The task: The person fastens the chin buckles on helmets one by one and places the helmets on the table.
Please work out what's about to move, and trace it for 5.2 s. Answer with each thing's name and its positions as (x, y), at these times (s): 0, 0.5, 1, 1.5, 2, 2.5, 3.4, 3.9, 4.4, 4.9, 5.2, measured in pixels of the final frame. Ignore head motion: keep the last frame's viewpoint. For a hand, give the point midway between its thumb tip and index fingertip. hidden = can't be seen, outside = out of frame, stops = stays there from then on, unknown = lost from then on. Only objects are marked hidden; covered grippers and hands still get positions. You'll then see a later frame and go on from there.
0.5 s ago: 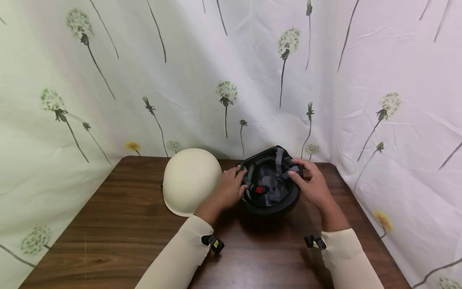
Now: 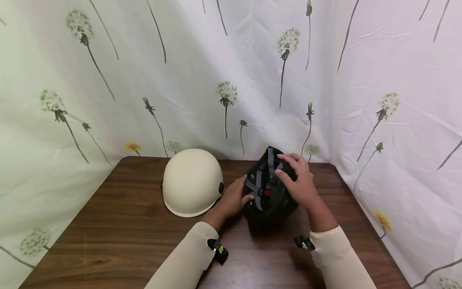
left hand: (241, 185) (241, 189) (241, 187) (244, 164) (258, 152) (260, 154) (264, 158) (263, 156) (261, 156) (261, 156) (257, 157)
right hand: (269, 163) (257, 165) (258, 164) (257, 164) (258, 164) (262, 162) (268, 170) (272, 188) (271, 200) stops

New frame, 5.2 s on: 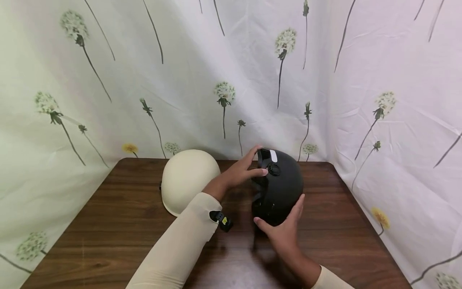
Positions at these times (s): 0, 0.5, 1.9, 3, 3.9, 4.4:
black helmet: (278, 186) (278, 187) (269, 188) (266, 190) (262, 191) (261, 190)
left hand: (255, 157) (246, 158) (240, 168) (251, 177) (250, 180) (248, 179)
right hand: (270, 203) (270, 205) (255, 208) (265, 199) (262, 202) (261, 201)

